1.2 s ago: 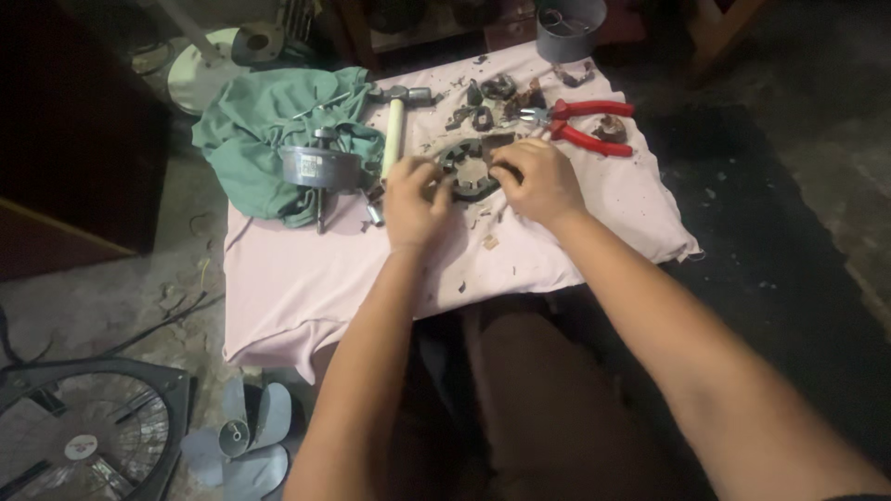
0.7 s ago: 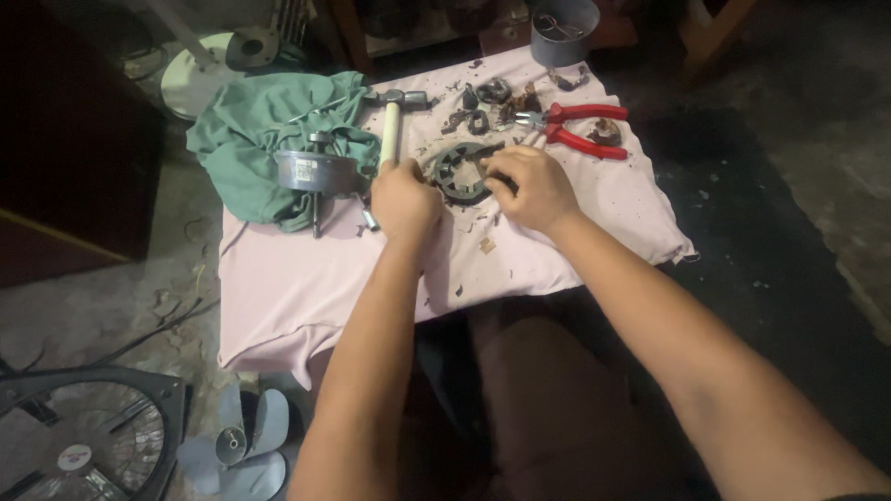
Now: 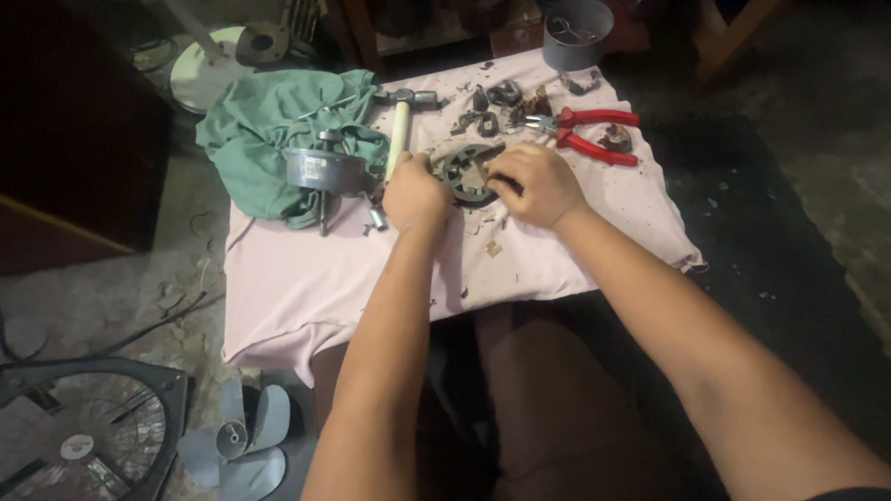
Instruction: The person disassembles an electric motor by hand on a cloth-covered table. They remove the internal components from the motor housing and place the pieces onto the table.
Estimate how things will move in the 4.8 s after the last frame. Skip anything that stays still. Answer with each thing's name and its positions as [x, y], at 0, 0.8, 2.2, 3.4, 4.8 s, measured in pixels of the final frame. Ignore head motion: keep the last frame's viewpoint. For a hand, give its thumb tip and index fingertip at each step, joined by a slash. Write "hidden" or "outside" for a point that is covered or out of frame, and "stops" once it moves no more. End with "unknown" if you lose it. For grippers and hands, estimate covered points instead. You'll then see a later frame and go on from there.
small dark metal tool: [487, 173] [491, 172] [509, 165] stops
left hand: [430, 180]/[432, 172] [449, 181]/[445, 166] stops

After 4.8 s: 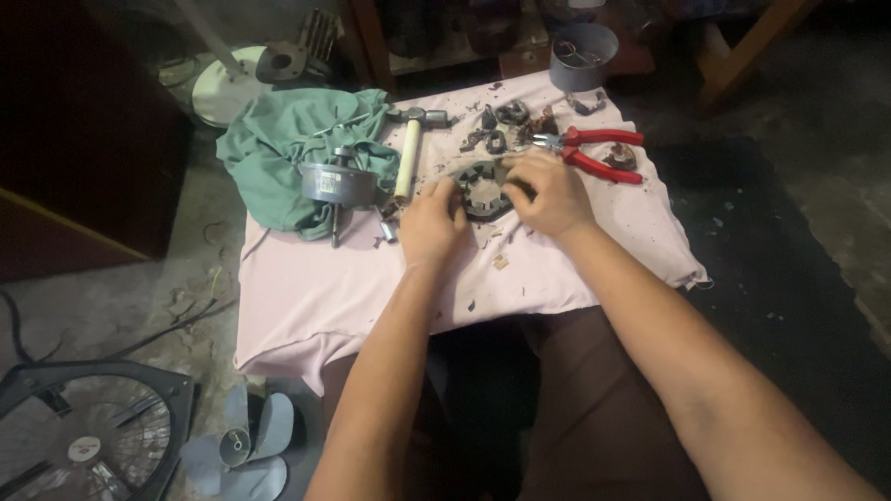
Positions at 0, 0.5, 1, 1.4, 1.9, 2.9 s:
right hand: [506, 186]/[512, 180] [508, 187]/[512, 179] [504, 195]/[508, 179] [504, 192]/[510, 181] [511, 183]/[514, 158] [515, 180]/[506, 174]

